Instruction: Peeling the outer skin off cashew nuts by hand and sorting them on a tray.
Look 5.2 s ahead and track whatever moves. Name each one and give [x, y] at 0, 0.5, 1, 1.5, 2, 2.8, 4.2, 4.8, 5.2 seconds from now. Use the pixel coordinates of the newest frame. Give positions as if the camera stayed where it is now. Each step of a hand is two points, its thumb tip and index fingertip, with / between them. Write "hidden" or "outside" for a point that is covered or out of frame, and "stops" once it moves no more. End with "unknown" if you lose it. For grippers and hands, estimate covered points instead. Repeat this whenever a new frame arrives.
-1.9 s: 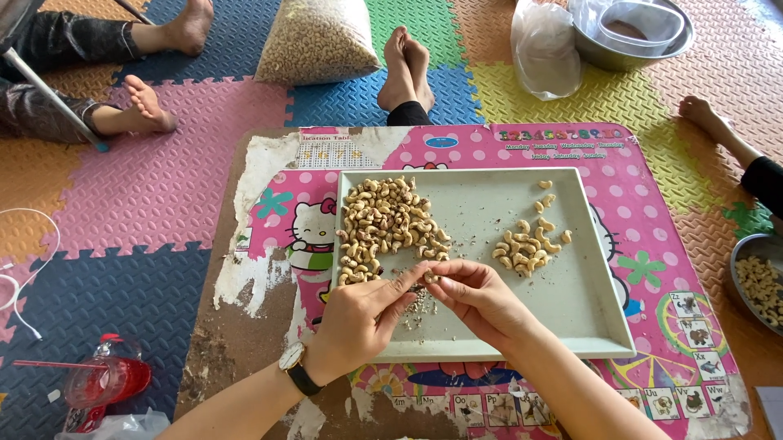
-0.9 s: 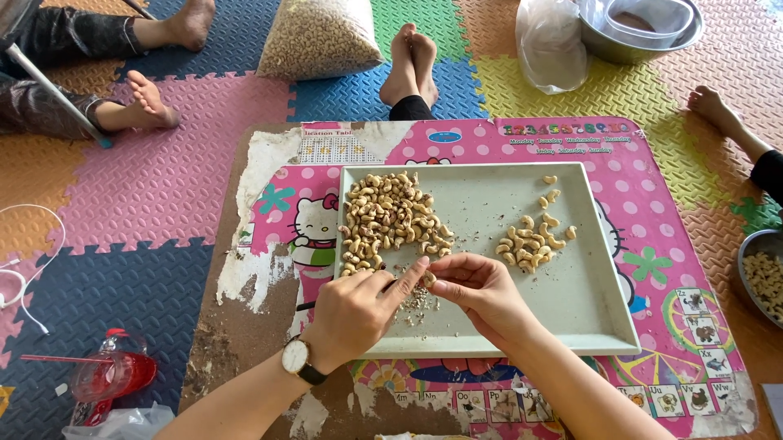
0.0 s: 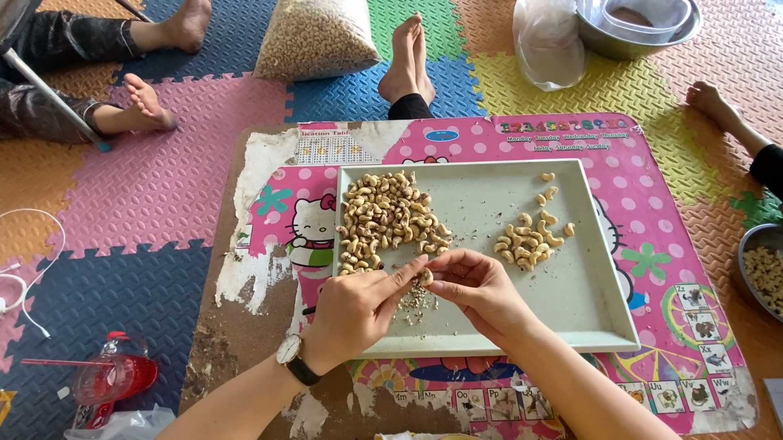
left hand: [403, 289]/[425, 253] [407, 289]/[423, 255] [408, 297]/[425, 260] [404, 295]/[418, 258] [406, 294]/[421, 262] [405, 294]/[427, 259] [398, 298]/[425, 264] [397, 303]/[429, 267] [393, 301]/[433, 273]
right hand: [438, 288]/[436, 264] [436, 291]/[435, 266] [431, 297]/[437, 269] [429, 302]/[435, 273] [429, 302]/[437, 275] [439, 279]/[434, 273] [433, 293]/[438, 281] stops

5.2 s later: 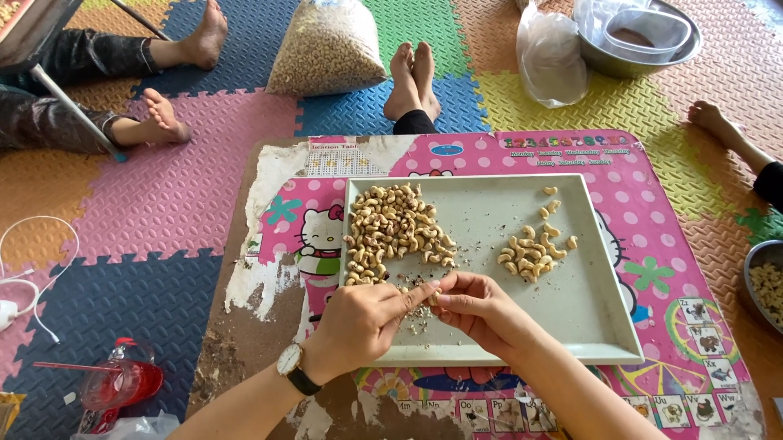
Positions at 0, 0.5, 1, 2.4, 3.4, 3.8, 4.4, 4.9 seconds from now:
cashew nut: [433, 297] [433, 295] [434, 294] [437, 281] [430, 291] stops

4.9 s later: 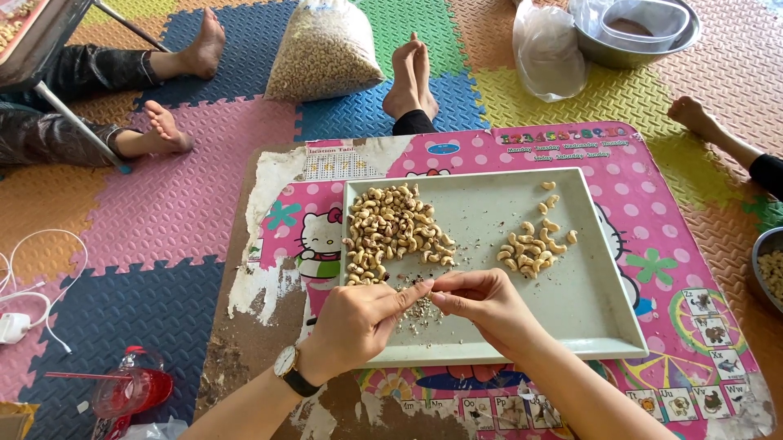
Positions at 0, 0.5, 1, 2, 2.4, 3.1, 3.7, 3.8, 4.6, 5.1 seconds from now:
small black-handled peeling knife: [403, 302] [395, 306] [377, 309] [403, 302] [389, 302] [388, 299] [381, 300] [372, 283] [375, 284] [397, 307]
cashew nut: hidden hidden hidden hidden hidden hidden hidden [400, 291] [400, 291] [425, 291]
left hand: [397, 310]/[433, 281] [403, 309]/[431, 281] [405, 312]/[427, 289] [397, 310]/[433, 278] [398, 299]/[421, 268] [407, 302]/[399, 285] [406, 293]/[416, 280] [391, 282]/[402, 261] [380, 294]/[376, 283] [419, 311]/[419, 288]
right hand: [438, 300]/[433, 289] [437, 303]/[433, 286] [436, 305]/[432, 291] [443, 296]/[434, 288] [442, 298]/[430, 287] [446, 292]/[437, 288] [452, 280]/[441, 281] [447, 281]/[440, 281] [432, 295]/[419, 279] [436, 297]/[424, 284]

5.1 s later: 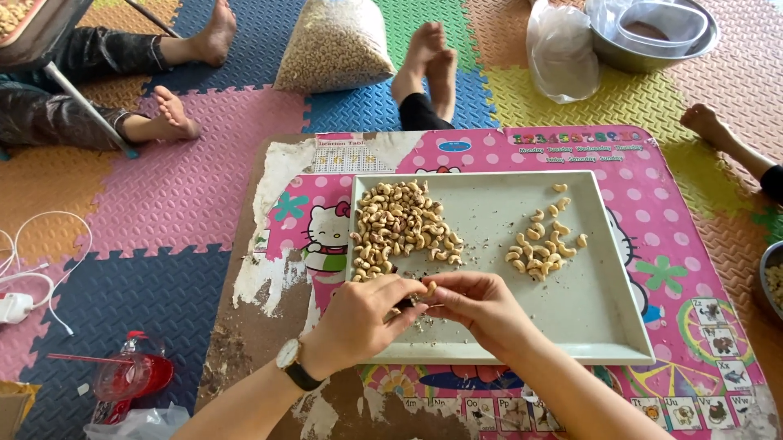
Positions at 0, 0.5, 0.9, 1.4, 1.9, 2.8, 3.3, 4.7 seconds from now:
left hand: [423, 309]/[423, 286] [412, 304]/[439, 263] [408, 305]/[442, 265] [407, 298]/[438, 264] [410, 304]/[440, 265] [413, 306]/[444, 272] [407, 309]/[444, 270] [403, 303]/[438, 267]
right hand: [440, 296]/[428, 281] [452, 288]/[436, 280] [450, 289]/[440, 283] stops

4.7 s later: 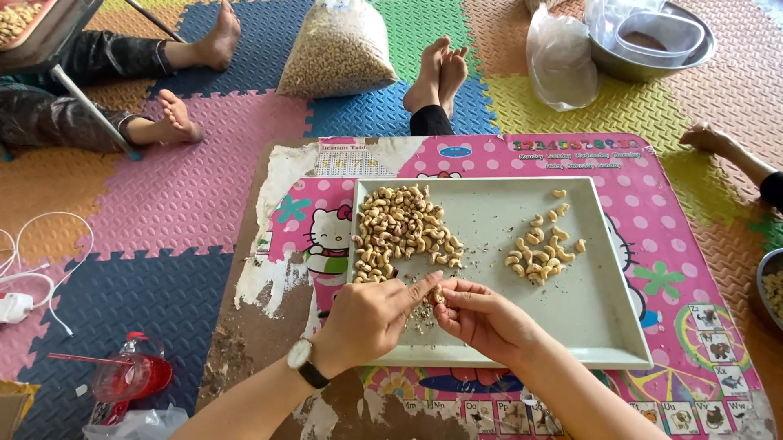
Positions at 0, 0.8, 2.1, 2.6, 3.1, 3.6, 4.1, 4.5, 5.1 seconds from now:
small black-handled peeling knife: [406, 295] [407, 296] [415, 305] [411, 301] [397, 292] [391, 300] [390, 295] [406, 294] [415, 309]
cashew nut: hidden hidden hidden hidden [415, 292] [411, 291] [420, 302] [445, 292] [444, 302]
left hand: [405, 306]/[440, 270] [406, 302]/[442, 271] [417, 309]/[440, 274] [404, 312]/[445, 282] [408, 294]/[412, 285] [396, 321]/[395, 302] [418, 303]/[418, 291] [413, 302]/[436, 261] [421, 315]/[450, 274]
right hand: [452, 293]/[441, 288] [451, 295]/[442, 288] [444, 310]/[440, 287] [444, 309]/[440, 288] [453, 297]/[435, 292] [514, 259]/[515, 253] [427, 318]/[421, 295] [456, 290]/[441, 278] [454, 297]/[442, 290]

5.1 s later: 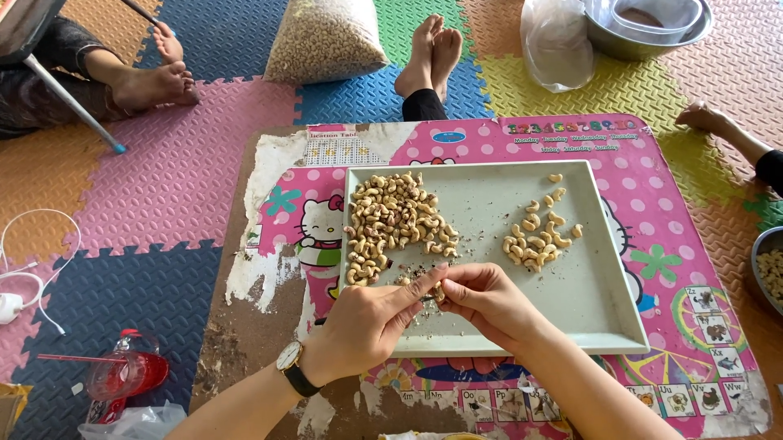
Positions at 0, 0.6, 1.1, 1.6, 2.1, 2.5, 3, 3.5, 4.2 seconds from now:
small black-handled peeling knife: [409, 301] [404, 294] [402, 291] [408, 295] [406, 290] [410, 294] [408, 294] [393, 290] [368, 296]
cashew nut: [438, 292] [437, 292] [438, 294] [436, 295] [438, 294] [437, 298] [436, 295] [425, 292] [393, 285]
left hand: [415, 306]/[443, 265] [409, 297]/[441, 261] [408, 293]/[440, 262] [401, 303]/[438, 264] [398, 299]/[439, 267] [399, 304]/[441, 267] [404, 302]/[439, 265] [391, 301]/[427, 264] [366, 311]/[384, 268]
right hand: [449, 287]/[436, 280] [448, 286]/[434, 279] [448, 287]/[436, 287] [446, 288]/[435, 285] [447, 287]/[436, 287] [446, 289]/[435, 288] [446, 287]/[435, 285] [436, 284]/[425, 284] [407, 293]/[395, 275]

